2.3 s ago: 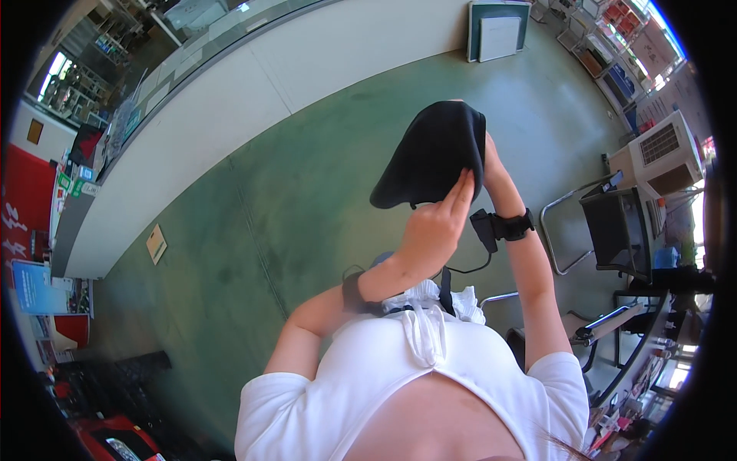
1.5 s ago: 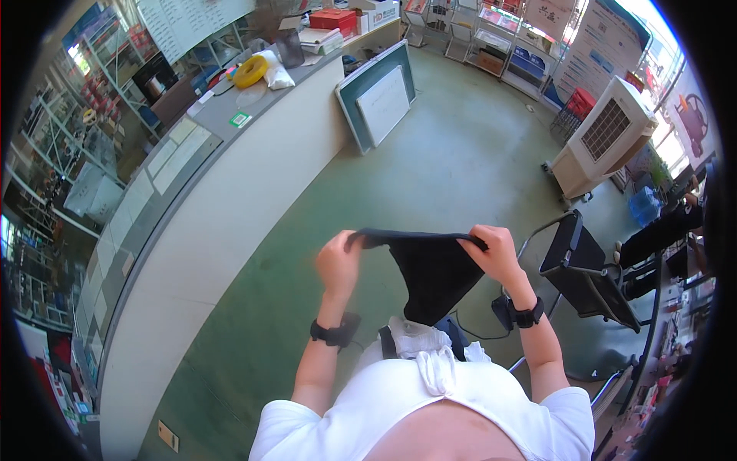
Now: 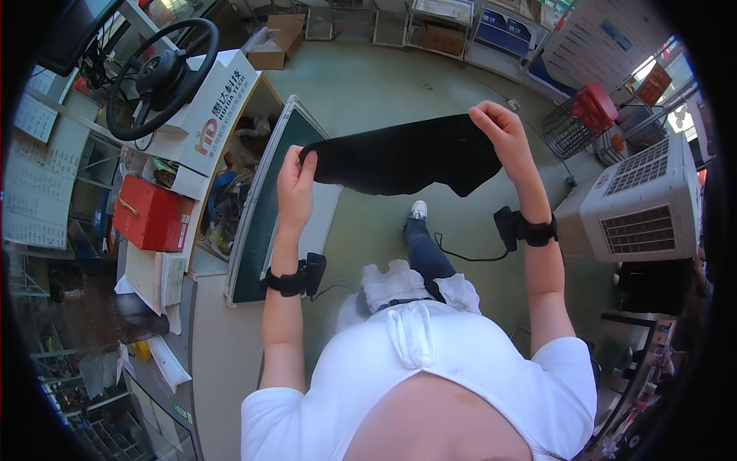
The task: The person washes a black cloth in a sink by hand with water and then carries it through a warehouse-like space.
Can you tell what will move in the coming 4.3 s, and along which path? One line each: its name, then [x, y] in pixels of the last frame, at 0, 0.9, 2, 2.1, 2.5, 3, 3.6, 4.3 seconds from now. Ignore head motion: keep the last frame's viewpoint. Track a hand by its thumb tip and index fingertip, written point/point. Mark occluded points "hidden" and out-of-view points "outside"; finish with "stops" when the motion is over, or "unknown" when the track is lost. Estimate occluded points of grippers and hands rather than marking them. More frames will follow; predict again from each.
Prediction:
black cloth: [405, 158] [319, 10] [211, 24] [207, 26] [163, 30] [133, 80] [126, 143] [106, 229]
left hand: [314, 154]/[314, 163] outside/[307, 1] [206, 45]/[210, 49] [210, 46]/[215, 49] [185, 61]/[184, 71] [143, 98]/[139, 103] [148, 153]/[139, 163] [123, 227]/[121, 232]
right hand: [472, 115]/[472, 126] outside [204, 12]/[207, 13] [194, 16]/[196, 16] [159, 31]/[158, 31] [121, 65]/[118, 66] [111, 132]/[109, 136] [103, 212]/[92, 224]

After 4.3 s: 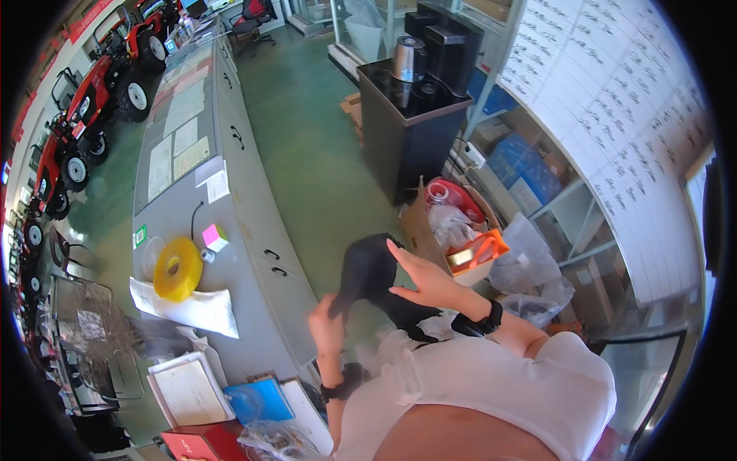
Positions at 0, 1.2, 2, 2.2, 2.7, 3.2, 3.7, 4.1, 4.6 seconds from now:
black cloth: [367, 269] [383, 139] [406, 154] [397, 142] [409, 156] [398, 155] [392, 146] [430, 152] [424, 155]
left hand: [339, 309]/[338, 297] [357, 138]/[356, 141] [385, 160]/[391, 153] [383, 134]/[385, 127] [393, 162]/[398, 157] [373, 157]/[380, 149] [369, 143]/[373, 137] [419, 165]/[422, 151] [406, 161]/[418, 148]
right hand: [395, 289]/[394, 242] [382, 133]/[399, 116] [407, 164]/[424, 147] [401, 135]/[417, 123] [413, 161]/[426, 143] [393, 153]/[408, 135] [380, 143]/[393, 126] [433, 150]/[449, 137] [430, 155]/[448, 145]

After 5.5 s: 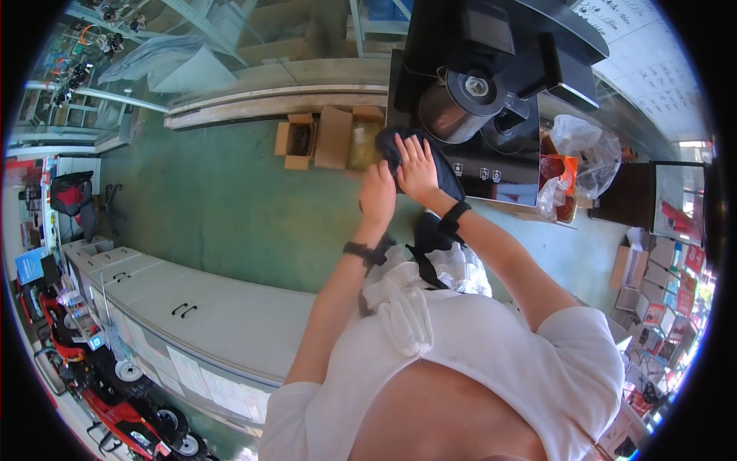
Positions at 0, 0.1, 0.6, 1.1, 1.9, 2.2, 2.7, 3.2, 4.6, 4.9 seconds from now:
black cloth: [412, 165] [412, 161] [400, 165] [375, 168] [206, 190] [167, 216] [138, 196] [112, 163] [137, 39] [142, 19]
left hand: [389, 178]/[383, 166] [391, 171]/[386, 160] [375, 156]/[369, 152] [333, 178]/[325, 170] [191, 214]/[184, 208] [159, 234]/[155, 228] [139, 230]/[135, 226] [110, 187]/[109, 185] [124, 46]/[125, 42] [131, 27]/[133, 25]
right hand: [399, 168]/[401, 138] [399, 162]/[401, 132] [381, 137]/[380, 109] [367, 150]/[359, 129] [210, 167]/[213, 162] [169, 189]/[171, 182] [137, 182]/[133, 177] [113, 152]/[110, 145] [151, 34]/[153, 31] [154, 11]/[155, 6]

